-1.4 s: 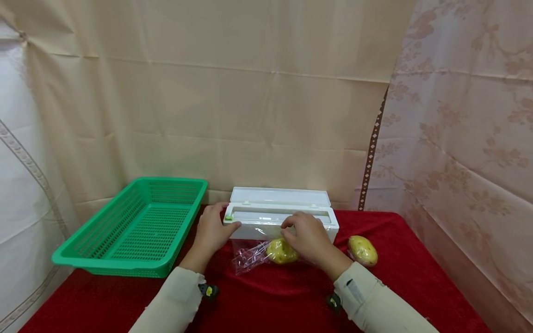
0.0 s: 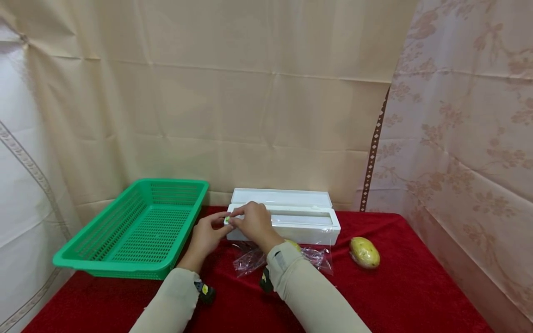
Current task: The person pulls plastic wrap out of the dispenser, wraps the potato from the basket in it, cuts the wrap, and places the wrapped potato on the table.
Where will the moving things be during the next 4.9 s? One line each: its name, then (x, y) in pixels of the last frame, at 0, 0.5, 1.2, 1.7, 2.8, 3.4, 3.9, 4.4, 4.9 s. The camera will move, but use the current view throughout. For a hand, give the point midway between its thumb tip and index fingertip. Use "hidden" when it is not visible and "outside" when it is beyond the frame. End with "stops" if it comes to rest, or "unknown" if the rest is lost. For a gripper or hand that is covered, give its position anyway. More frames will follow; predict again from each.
green slide cutter: (228, 220) (230, 219) (234, 219) (242, 221) (257, 223) (268, 221) (277, 222) (281, 222) (286, 223)
right hand: (230, 217) (233, 219) (238, 219) (243, 220) (259, 221) (270, 221) (279, 222) (283, 222) (289, 222)

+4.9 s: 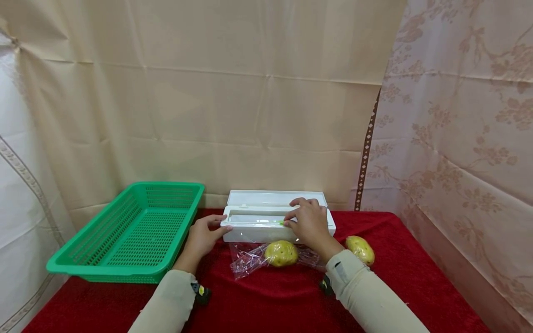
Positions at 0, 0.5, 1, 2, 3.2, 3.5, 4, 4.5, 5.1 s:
green slide cutter: (282, 223) (297, 223) (306, 223) (323, 224) (329, 223) stops
left hand: (230, 221) (229, 221) (229, 221) (229, 222) (229, 221) (229, 222) (232, 226) (233, 237) (240, 262)
right hand: (285, 222) (299, 223) (309, 224) (326, 224) (331, 223) (319, 227) (319, 230) (322, 247) (320, 252)

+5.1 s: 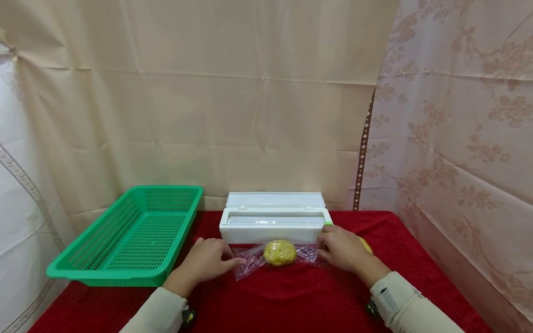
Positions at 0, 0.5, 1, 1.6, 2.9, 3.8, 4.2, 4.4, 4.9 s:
yellow potato: (280, 253) (280, 253) (278, 249) (278, 253) (276, 286) (278, 284) (278, 284) (276, 283) (274, 281)
clear plastic wrap sheet: (278, 253) (277, 252) (276, 251) (278, 254) (274, 286) (277, 286) (277, 286) (276, 284) (273, 280)
right hand: (319, 252) (305, 250) (291, 248) (289, 252) (290, 290) (289, 300) (282, 298) stops

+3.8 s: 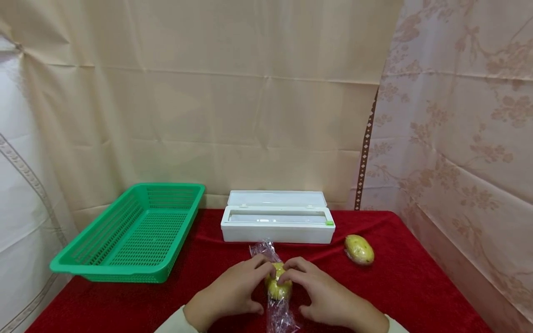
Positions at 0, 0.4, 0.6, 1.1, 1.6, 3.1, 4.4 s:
left hand: (272, 296) (278, 294) (277, 292) (274, 290) (274, 288) (274, 271) (277, 273)
right hand: (289, 298) (282, 296) (282, 292) (283, 294) (281, 292) (282, 273) (277, 273)

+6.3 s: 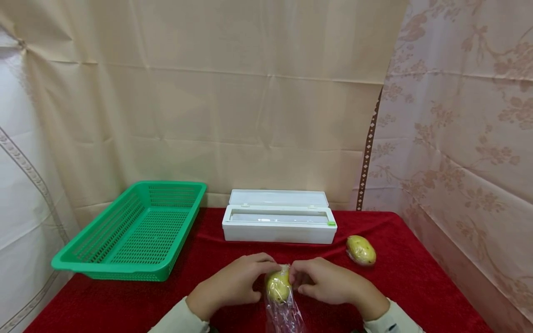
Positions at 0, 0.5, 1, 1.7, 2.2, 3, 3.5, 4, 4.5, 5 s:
yellow potato: (279, 286) (278, 281) (279, 281) (278, 285) (278, 285) (281, 279) (283, 282) (279, 281) (283, 281) (279, 268)
clear plastic wrap sheet: (281, 295) (280, 289) (281, 286) (281, 274) (278, 277) (281, 276) (283, 279) (279, 278) (283, 279) (279, 266)
left hand: (273, 281) (278, 282) (282, 280) (283, 276) (282, 269) (280, 264) (281, 266) (281, 260) (280, 259) (271, 249)
right hand: (295, 288) (290, 290) (289, 287) (289, 278) (285, 273) (283, 266) (287, 263) (286, 258) stops

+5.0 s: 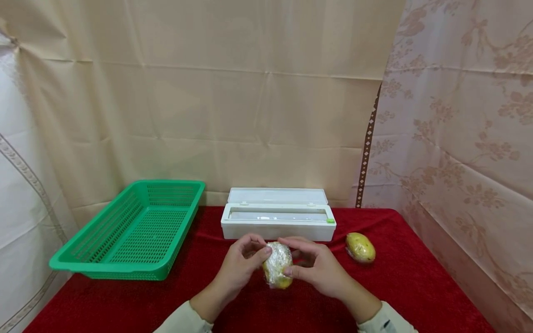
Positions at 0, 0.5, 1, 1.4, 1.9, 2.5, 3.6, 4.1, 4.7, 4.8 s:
yellow potato: (278, 266) (282, 260) (282, 260) (279, 261) (281, 261) (286, 254) (357, 222) (381, 228) (385, 242) (385, 243)
clear plastic wrap sheet: (278, 265) (282, 258) (282, 258) (279, 261) (281, 261) (286, 254) (357, 222) (381, 228) (385, 242) (385, 243)
left hand: (270, 247) (276, 248) (276, 250) (273, 249) (274, 245) (281, 240) (343, 229) (348, 232) (351, 235) (350, 235)
right hand: (282, 255) (287, 248) (287, 248) (285, 250) (285, 249) (293, 249) (366, 218) (391, 226) (396, 240) (395, 241)

